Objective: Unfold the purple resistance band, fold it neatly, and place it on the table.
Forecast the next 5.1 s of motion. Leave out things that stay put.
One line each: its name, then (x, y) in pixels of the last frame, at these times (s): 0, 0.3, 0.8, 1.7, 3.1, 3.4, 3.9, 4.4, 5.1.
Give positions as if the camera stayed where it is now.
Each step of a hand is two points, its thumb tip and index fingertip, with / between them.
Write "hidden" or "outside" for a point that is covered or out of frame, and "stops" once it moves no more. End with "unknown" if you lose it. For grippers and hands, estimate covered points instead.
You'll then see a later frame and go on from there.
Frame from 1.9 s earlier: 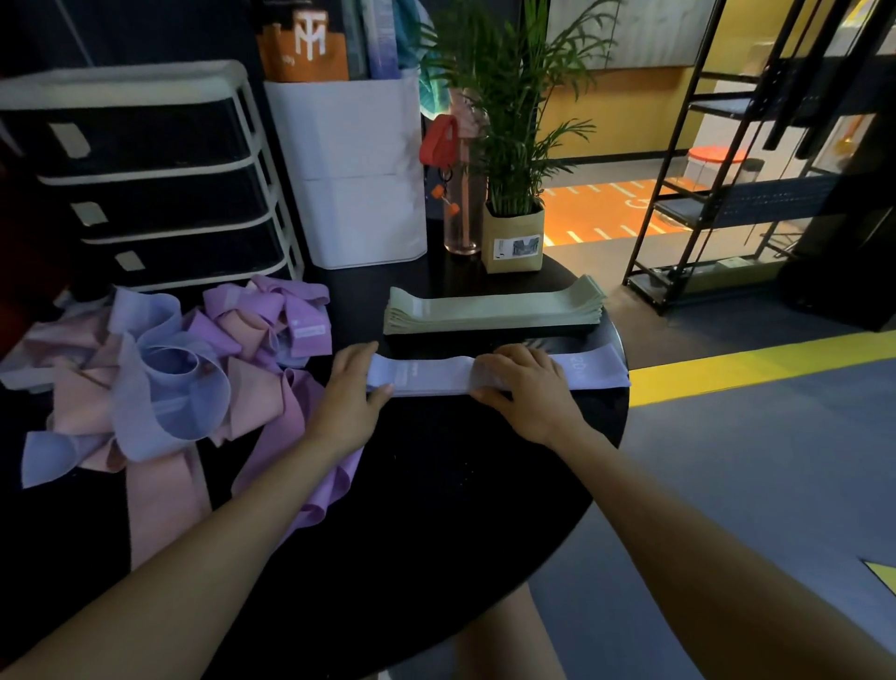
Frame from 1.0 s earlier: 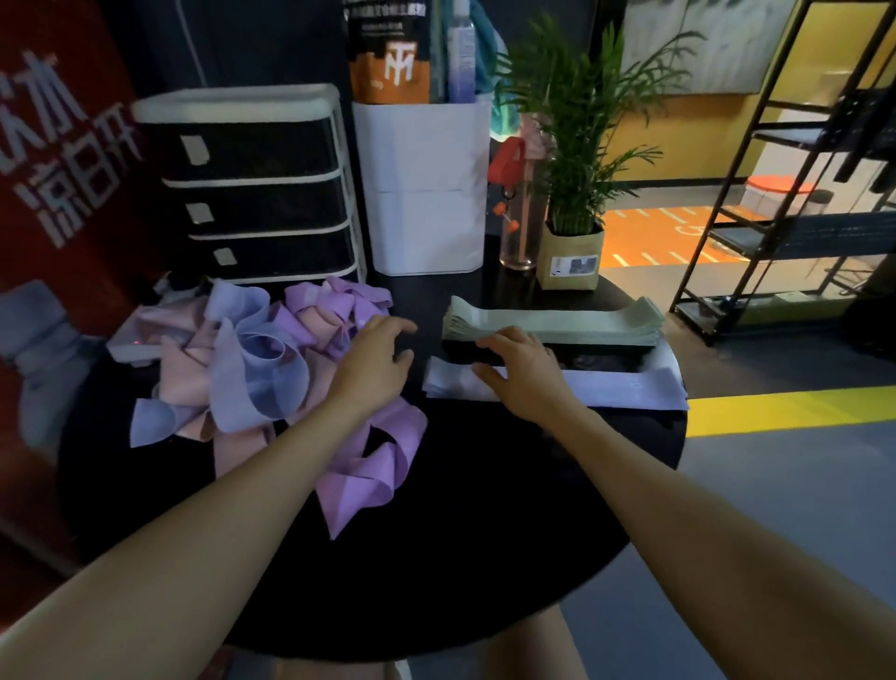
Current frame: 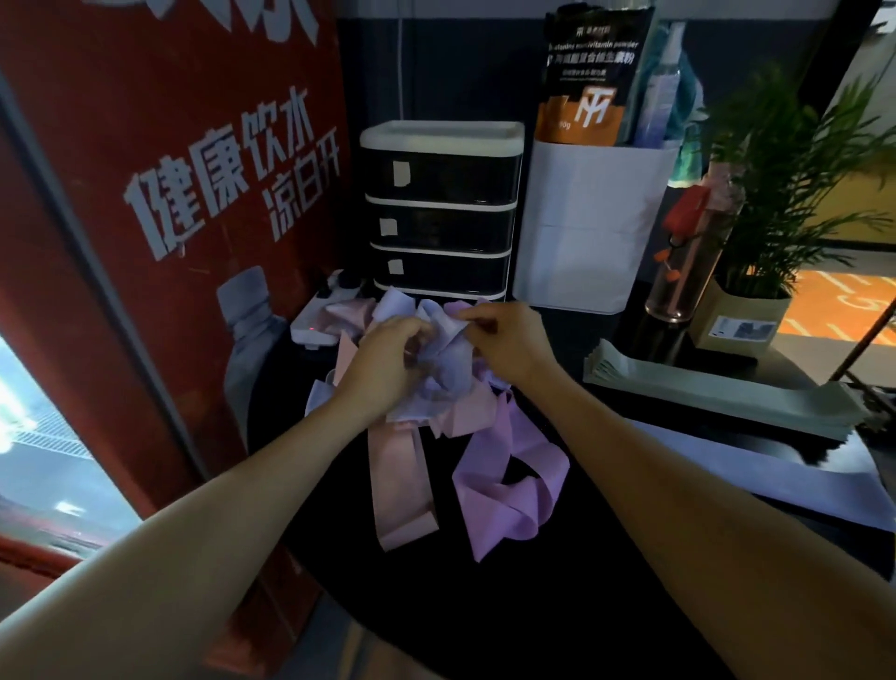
lavender resistance band: (440, 362) (490, 305) (559, 312) (548, 366) (616, 305) (622, 336) (655, 359) (774, 439) (784, 471)
left hand: (426, 357)/(432, 344) (476, 271)/(479, 262) (525, 292)/(526, 292) (538, 261)/(531, 248) (528, 196)/(547, 205) (506, 202)/(525, 207) (483, 247)/(491, 247) (567, 355)/(574, 357) (564, 407)/(563, 399)
right hand: (475, 327)/(457, 318) (533, 260)/(521, 247) (608, 230)/(598, 254) (579, 281)/(563, 272) (556, 264)/(555, 270) (563, 328)/(582, 332) (705, 439)/(736, 451) (851, 466)/(867, 468) (882, 496)/(880, 489)

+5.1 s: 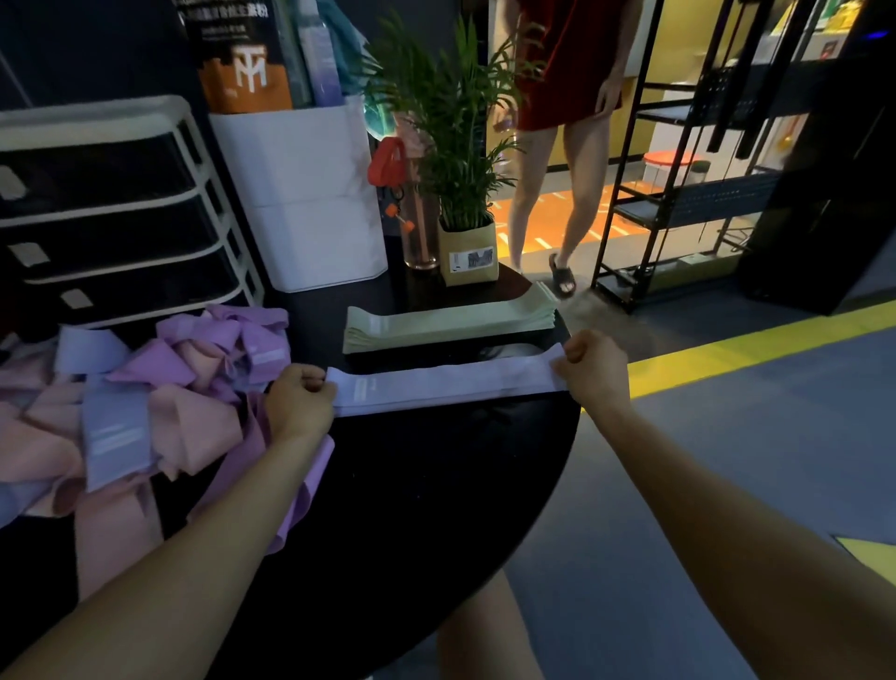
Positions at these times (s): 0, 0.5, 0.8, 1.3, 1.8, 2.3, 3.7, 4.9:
lavender resistance band: (448, 383) (427, 386) (414, 388) stops
lavender resistance band: (116, 428) (116, 428) (116, 428) (116, 428) (116, 428) (113, 426) (95, 281) (302, 291)
left hand: (323, 387)/(322, 379) (324, 385)/(316, 357) (325, 381)/(329, 360) (329, 368)/(328, 354) (138, 413)/(149, 395) (144, 455)/(105, 430) (131, 209)/(108, 158) (176, 238)/(185, 222)
right hand: (568, 362)/(568, 357) (431, 400)/(433, 342) (424, 407)/(427, 360) (409, 391)/(411, 347) (237, 387)/(235, 358) (174, 431)/(172, 396) (117, 155)/(112, 177) (377, 331)/(391, 326)

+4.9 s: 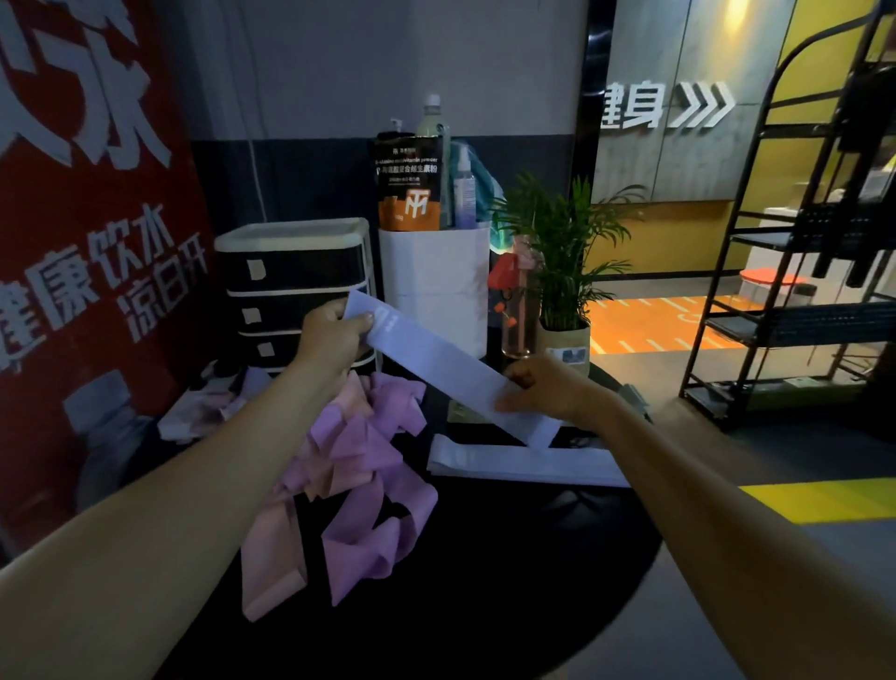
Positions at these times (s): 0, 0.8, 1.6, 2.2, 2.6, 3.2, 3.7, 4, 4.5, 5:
lavender resistance band: (448, 367) (529, 433) (530, 462) (535, 463) (552, 464) (564, 466) (502, 455) stops
purple resistance band: hidden hidden hidden hidden hidden hidden (345, 411) (345, 411) (345, 411) (303, 367)
left hand: (367, 320)/(376, 310) (430, 418)/(432, 419) (473, 441)/(460, 404) (502, 480)/(513, 444) (552, 492)/(549, 432) (566, 485)/(566, 441) (439, 433)/(442, 413) (342, 415)/(350, 394) (331, 402)/(338, 377) (298, 388)/(306, 370)
right hand: (494, 406)/(506, 404) (626, 428)/(637, 424) (590, 448)/(598, 419) (574, 483)/(564, 442) (608, 485)/(598, 437) (613, 490)/(609, 449) (488, 443)/(485, 415) (407, 412)/(406, 396) (392, 400)/(407, 388) (314, 374)/(313, 370)

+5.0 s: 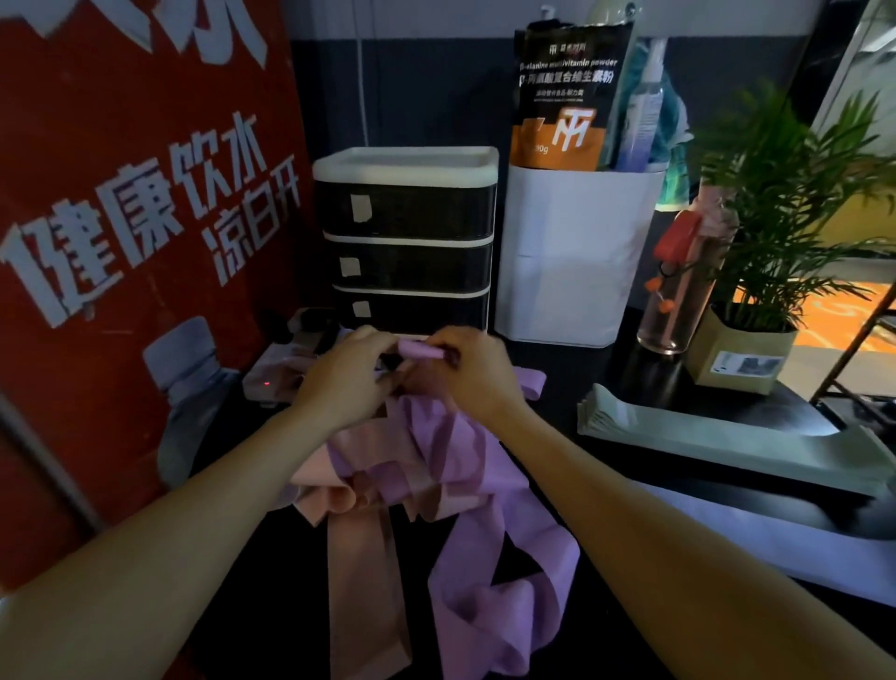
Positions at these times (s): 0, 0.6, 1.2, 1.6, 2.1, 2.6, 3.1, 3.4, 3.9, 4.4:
lavender resistance band: (273, 480) (273, 480) (347, 353) (369, 338) (398, 245) (450, 263) (529, 317) (522, 351) (524, 295) (503, 274)
purple resistance band: (424, 358) (430, 402) (430, 402) (430, 402) (421, 318) (404, 307) (388, 354) (458, 426) stops
left hand: (401, 370)/(412, 347) (329, 358)/(327, 342) (339, 365)/(331, 348) (335, 329)/(340, 314) (396, 276)/(383, 292) (393, 288)/(355, 301) (349, 304)/(334, 328) (400, 343)/(362, 315) (489, 395)/(468, 375) (390, 331)/(381, 332)
right hand: (425, 357)/(423, 350) (401, 351)/(396, 338) (372, 372)/(374, 369) (388, 304)/(375, 307) (436, 176)/(426, 177) (542, 211)/(536, 209) (609, 263)/(607, 254) (596, 275)/(583, 275) (606, 186)/(603, 184) (635, 200)/(632, 201)

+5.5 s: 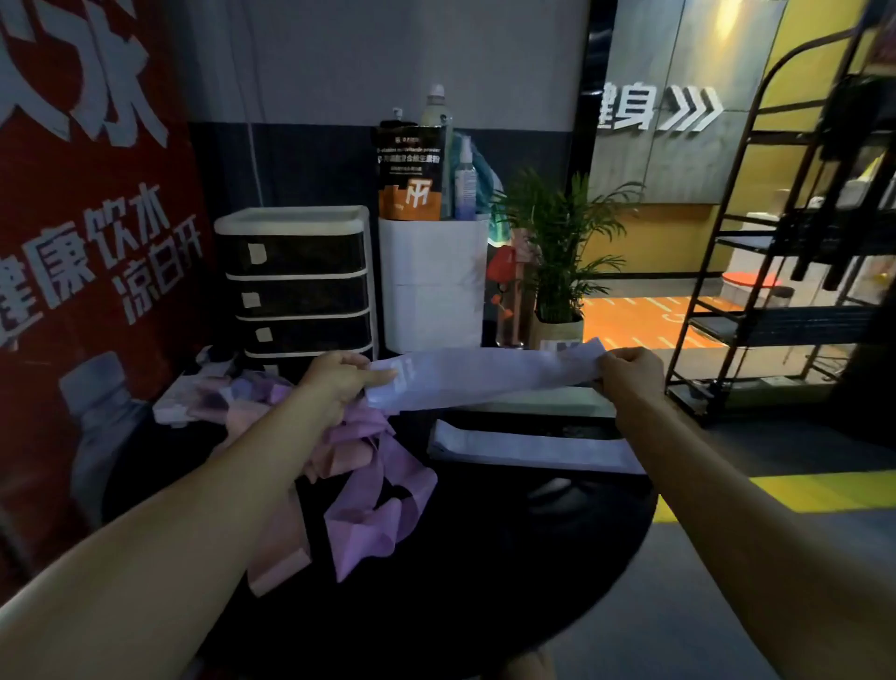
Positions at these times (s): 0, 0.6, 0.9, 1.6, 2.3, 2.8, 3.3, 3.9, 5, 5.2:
lavender resistance band: (483, 374) (553, 415) (546, 436) (539, 442) (525, 439) (519, 444) (515, 450) (551, 443) stops
lavender resistance band: (252, 387) (252, 387) (252, 387) (252, 387) (252, 387) (252, 387) (252, 387) (252, 387) (256, 343) (252, 322)
pink resistance band: hidden hidden hidden hidden (204, 399) (204, 399) (204, 399) (204, 399) (255, 363) (255, 351)
left hand: (399, 378)/(373, 366) (441, 394)/(445, 386) (440, 408)/(444, 399) (449, 420)/(447, 410) (456, 450)/(448, 413) (454, 449)/(441, 410) (454, 439)/(445, 405) (329, 377)/(338, 369) (239, 316)/(236, 308) (253, 288)/(248, 277)
right hand: (603, 366)/(597, 370) (673, 425)/(663, 417) (660, 441)/(653, 439) (644, 441)/(643, 421) (512, 459)/(523, 430) (509, 457)/(520, 432) (510, 459)/(515, 432) (382, 386)/(382, 375) (311, 351)/(312, 350) (295, 332)/(294, 325)

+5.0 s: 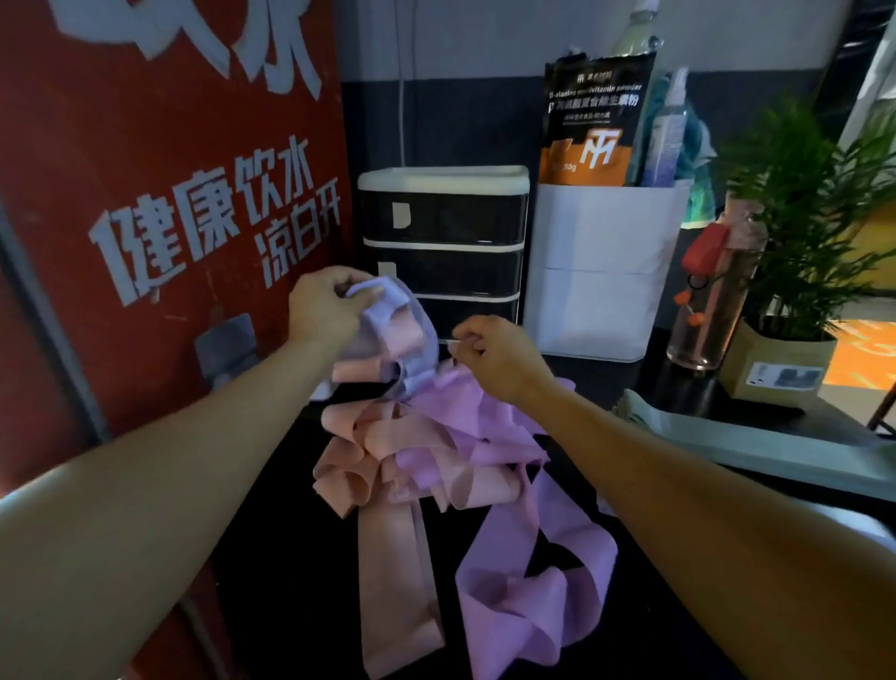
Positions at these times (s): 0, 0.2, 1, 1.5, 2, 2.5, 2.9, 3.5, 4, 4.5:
lavender resistance band: (392, 322) (395, 296) (413, 349) (433, 378) (461, 405) (487, 401) (519, 434) (507, 350) (516, 355) (579, 344)
pink resistance band: (388, 346) (394, 332) (447, 388) (445, 469) (405, 444) (405, 387) (380, 437) (395, 371) (394, 481) (394, 481)
left hand: (377, 287)/(375, 277) (401, 251)/(396, 237) (427, 270)/(427, 276) (422, 323)/(430, 295) (444, 363)/(438, 355) (368, 355)/(358, 349) (481, 418)/(486, 383) (377, 304)/(369, 333) (444, 306)/(437, 319) (602, 140)/(606, 188)
right hand: (455, 340)/(453, 338) (443, 313)/(441, 304) (444, 334)/(453, 333) (470, 349)/(459, 347) (462, 348)/(457, 358) (554, 346)/(564, 363) (573, 379)/(583, 392) (598, 233)/(590, 247) (581, 163)/(563, 180) (641, 109)/(620, 129)

